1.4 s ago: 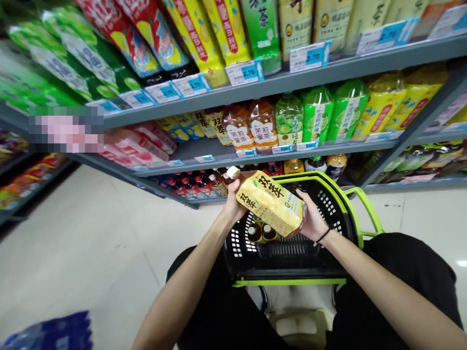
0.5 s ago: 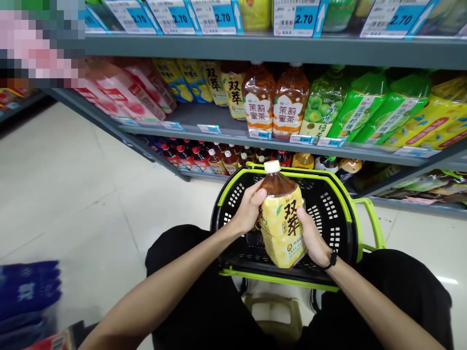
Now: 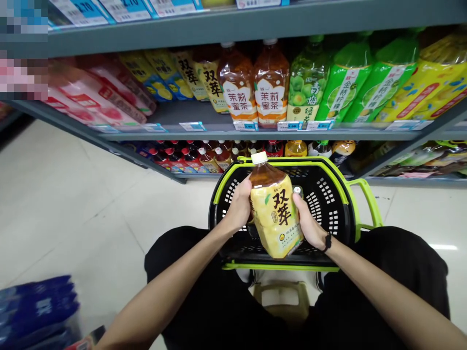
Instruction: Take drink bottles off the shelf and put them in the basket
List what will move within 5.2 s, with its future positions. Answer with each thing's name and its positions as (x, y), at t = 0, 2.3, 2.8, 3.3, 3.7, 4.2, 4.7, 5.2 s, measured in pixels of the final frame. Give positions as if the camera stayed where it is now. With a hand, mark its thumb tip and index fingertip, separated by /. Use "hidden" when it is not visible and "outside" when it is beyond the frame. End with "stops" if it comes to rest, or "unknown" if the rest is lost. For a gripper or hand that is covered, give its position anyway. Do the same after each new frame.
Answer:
yellow-label tea bottle with white cap: (274, 208) (304, 213) (304, 213) (304, 213) (308, 207) (292, 201) (263, 206) (264, 222)
left hand: (245, 176)/(270, 180) (293, 280)/(284, 186) (296, 283)/(287, 186) (296, 282)/(287, 187) (293, 274)/(289, 191) (300, 227)/(277, 178) (258, 203)/(263, 191) (234, 197)/(265, 189)
right hand: (291, 190)/(269, 196) (316, 186)/(283, 196) (320, 187)/(284, 195) (317, 185)/(286, 194) (328, 179)/(303, 190) (316, 194)/(290, 189) (304, 198)/(286, 199) (274, 213)/(243, 244)

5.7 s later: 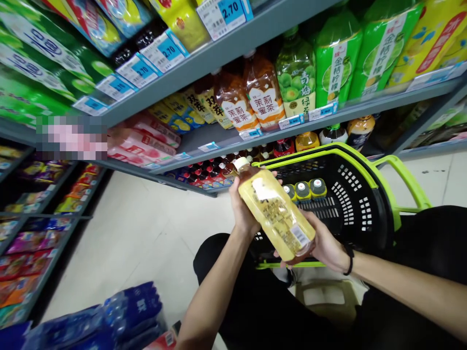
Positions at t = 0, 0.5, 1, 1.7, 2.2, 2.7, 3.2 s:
yellow-label tea bottle with white cap: (274, 212) (265, 206) (260, 205) (259, 208) (271, 208) (269, 207) (273, 205)
left hand: (238, 174)/(266, 170) (235, 178)/(261, 170) (224, 175)/(254, 173) (232, 177)/(258, 173) (259, 186)/(276, 182) (239, 173)/(263, 166) (251, 174)/(269, 178)
right hand: (296, 207)/(272, 233) (295, 207)/(267, 227) (291, 222)/(278, 216) (300, 193)/(278, 190) (302, 194)/(284, 187) (298, 201)/(260, 226) (291, 200)/(273, 217)

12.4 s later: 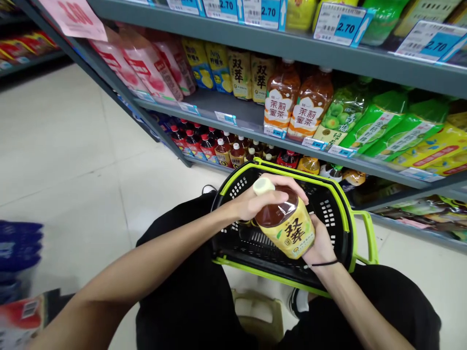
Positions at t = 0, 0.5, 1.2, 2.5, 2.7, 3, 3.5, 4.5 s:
yellow-label tea bottle with white cap: (285, 220) (283, 222) (282, 222) (282, 223) (281, 224) (281, 223) (281, 221) (274, 217)
left hand: (291, 199)/(308, 204) (285, 209)/(306, 208) (285, 210)/(304, 209) (285, 210)/(304, 208) (285, 211)/(304, 208) (285, 209)/(304, 207) (286, 198)/(297, 207) (281, 157)/(282, 179)
right hand: (301, 215)/(292, 210) (297, 214)/(284, 205) (296, 213)/(285, 204) (296, 216)/(286, 206) (295, 215)/(285, 205) (294, 215)/(286, 205) (295, 219)/(289, 215) unknown

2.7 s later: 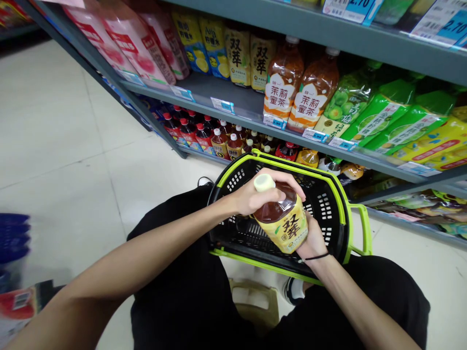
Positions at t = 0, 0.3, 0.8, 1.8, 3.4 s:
yellow-label tea bottle with white cap: (281, 216) (281, 215) (280, 213) (274, 208) (280, 201)
left hand: (287, 202)/(306, 200) (287, 201)/(306, 199) (288, 189)/(299, 199) (284, 147)/(283, 170) (286, 162)/(280, 163)
right hand: (294, 208)/(284, 198) (294, 208)/(285, 198) (294, 212)/(288, 208) unknown

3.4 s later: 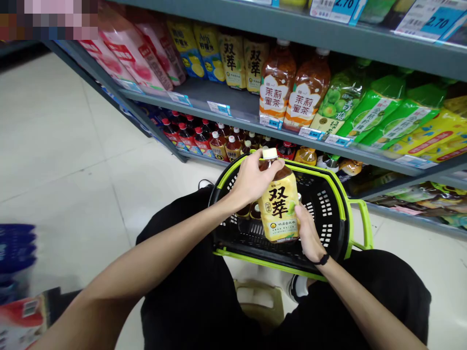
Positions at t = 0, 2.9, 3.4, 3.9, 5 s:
yellow-label tea bottle with white cap: (279, 198) (316, 249) (320, 254) (287, 211) (294, 206)
left hand: (283, 160)/(278, 162) (344, 279)/(320, 218) (339, 272)/(316, 218) (296, 169)/(281, 166) (290, 179)/(292, 166)

